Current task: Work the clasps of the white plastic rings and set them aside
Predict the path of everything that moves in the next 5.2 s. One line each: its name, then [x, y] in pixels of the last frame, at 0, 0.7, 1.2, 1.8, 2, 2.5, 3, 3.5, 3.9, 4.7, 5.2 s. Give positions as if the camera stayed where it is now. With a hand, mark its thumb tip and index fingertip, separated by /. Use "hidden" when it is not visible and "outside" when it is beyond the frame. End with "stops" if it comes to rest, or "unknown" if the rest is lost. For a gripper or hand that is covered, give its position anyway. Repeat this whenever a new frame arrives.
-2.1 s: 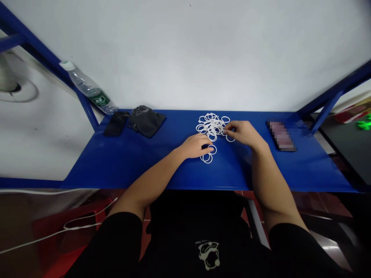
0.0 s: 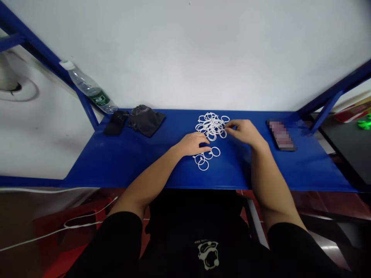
white plastic ring: [223, 134] [221, 138] [222, 138] [210, 141] [209, 142] [209, 145] [207, 153] stops
white plastic ring: hidden hidden hidden hidden hidden hidden [219, 138] [213, 139] [213, 140] [218, 149] [218, 149]
left hand: [211, 148]/[210, 145] [213, 147]/[209, 148] [211, 148]/[214, 142] [208, 136]/[208, 139] [208, 136]/[208, 138] [208, 138]/[206, 141] [211, 145]/[204, 146] [211, 143]/[210, 142] [208, 137]/[208, 139] [207, 139]/[207, 138] [206, 133]/[207, 127]
right hand: [225, 129]/[224, 130] [220, 134]/[219, 135] [221, 134]/[219, 136] [211, 137]/[211, 139] [211, 137]/[210, 139] [211, 138]/[210, 141] [221, 135]/[216, 135] [216, 139]/[213, 139] [210, 138]/[211, 139] [213, 137]/[209, 134] [214, 133]/[213, 134]

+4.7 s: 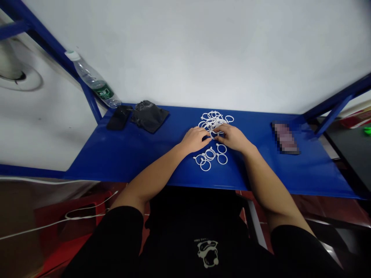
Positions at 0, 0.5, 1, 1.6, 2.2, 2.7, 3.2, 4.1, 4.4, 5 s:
white plastic ring: [214, 133] [215, 132] [213, 133] [213, 136] [213, 134] [209, 145] [208, 149] stops
white plastic ring: hidden hidden hidden hidden hidden [221, 129] [213, 132] [211, 132] stops
left hand: [210, 138]/[210, 137] [210, 132]/[211, 126] [211, 132]/[212, 131] [211, 132]/[213, 132] [210, 131]/[210, 128] [212, 139]/[212, 138] [209, 131]/[209, 129] stops
right hand: [216, 137]/[213, 133] [218, 133]/[217, 133] [212, 135]/[213, 132] [212, 134]/[211, 133] [213, 133]/[211, 135] [221, 129]/[218, 129] [218, 135]/[210, 131] [212, 132]/[210, 132] stops

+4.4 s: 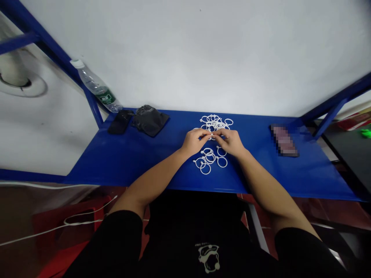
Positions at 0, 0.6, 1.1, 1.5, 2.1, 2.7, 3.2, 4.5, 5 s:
white plastic ring: [210, 137] [208, 136] [208, 149] [208, 149] [207, 150] [207, 150] [207, 150] hidden hidden
white plastic ring: [228, 122] [228, 122] [228, 122] [230, 126] [214, 140] [221, 146] [226, 151] stops
white plastic ring: hidden hidden [196, 131] [196, 131] [196, 131] [197, 131] [199, 133] [207, 145] [203, 148]
left hand: [211, 135]/[210, 135] [210, 134]/[211, 132] [214, 148]/[216, 150] [217, 149]/[216, 149] [211, 136]/[211, 135] [200, 130]/[201, 129] [201, 132]/[201, 131] [210, 139]/[209, 141] [212, 145]/[206, 146]
right hand: [213, 135]/[211, 137] [212, 135]/[210, 136] [234, 124]/[229, 117] [232, 126]/[228, 123] [211, 138]/[210, 138] [214, 142]/[217, 145] [213, 140]/[212, 141] [217, 136]/[212, 136] [216, 141]/[209, 136]

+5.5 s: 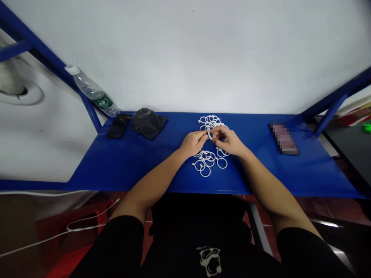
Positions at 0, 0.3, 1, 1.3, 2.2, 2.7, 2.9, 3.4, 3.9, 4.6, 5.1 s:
white plastic ring: [210, 135] [210, 137] [209, 141] [210, 145] [209, 149] hidden hidden hidden hidden hidden hidden
white plastic ring: hidden hidden hidden hidden [219, 129] [211, 138] [212, 140] [212, 147] hidden hidden hidden
white plastic ring: hidden hidden hidden hidden hidden hidden hidden [222, 131] [221, 131] [211, 137] [212, 144]
left hand: [207, 135]/[210, 133] [208, 135]/[210, 133] [209, 137]/[208, 140] [210, 140]/[208, 144] [209, 136]/[211, 131] [210, 137]/[210, 136] [210, 138]/[209, 139] [211, 143]/[208, 146] [215, 147]/[206, 151] [209, 136]/[210, 136] [209, 139]/[207, 143]
right hand: [213, 140]/[210, 133] [213, 144]/[208, 131] [212, 138]/[211, 140] [216, 139]/[214, 138] [220, 130]/[216, 123] [212, 137]/[208, 137] [213, 137]/[208, 139] [227, 127]/[224, 124] [221, 131]/[218, 130] [211, 139]/[213, 137] [211, 141]/[214, 142]

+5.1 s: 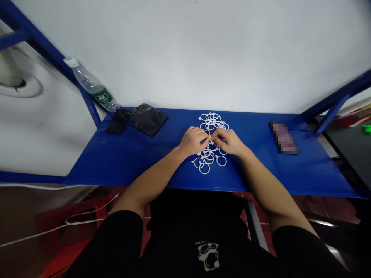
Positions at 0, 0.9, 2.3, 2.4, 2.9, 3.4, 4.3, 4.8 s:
white plastic ring: hidden [222, 127] [211, 140] [212, 143] hidden hidden hidden hidden
white plastic ring: hidden [221, 131] [221, 131] [221, 131] [220, 132] [210, 136] [210, 138] [210, 139]
left hand: [209, 137]/[207, 140] [212, 138]/[207, 142] [210, 135]/[208, 139] [212, 138]/[208, 142] [213, 139]/[208, 143] [208, 133]/[210, 131] [210, 133]/[209, 135] [209, 134]/[208, 136]
right hand: [211, 138]/[214, 140] [221, 127]/[220, 128] [226, 123]/[225, 123] [227, 124]/[227, 122] [221, 129]/[222, 130] [213, 133]/[210, 134] [212, 135]/[207, 137] [214, 131]/[213, 132]

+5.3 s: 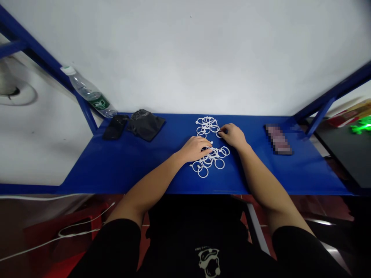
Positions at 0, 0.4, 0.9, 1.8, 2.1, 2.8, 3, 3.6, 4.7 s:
white plastic ring: [220, 134] [223, 132] [214, 136] [207, 142] [210, 147] hidden hidden hidden hidden
white plastic ring: hidden hidden hidden [221, 128] [219, 129] [215, 128] [206, 135] [209, 140] hidden
left hand: [211, 150]/[212, 148] [211, 146]/[212, 146] [206, 138]/[209, 130] [203, 135]/[202, 137] [208, 142]/[206, 144] [204, 135]/[206, 130] [204, 134]/[206, 132] [207, 138]/[207, 138] [206, 139]/[207, 136]
right hand: [219, 132]/[219, 132] [225, 129]/[224, 123] [213, 131]/[210, 130] [208, 139]/[201, 138] [216, 131]/[212, 129] [215, 132]/[213, 119] [210, 139]/[205, 128] [210, 132]/[209, 132] [217, 133]/[213, 127]

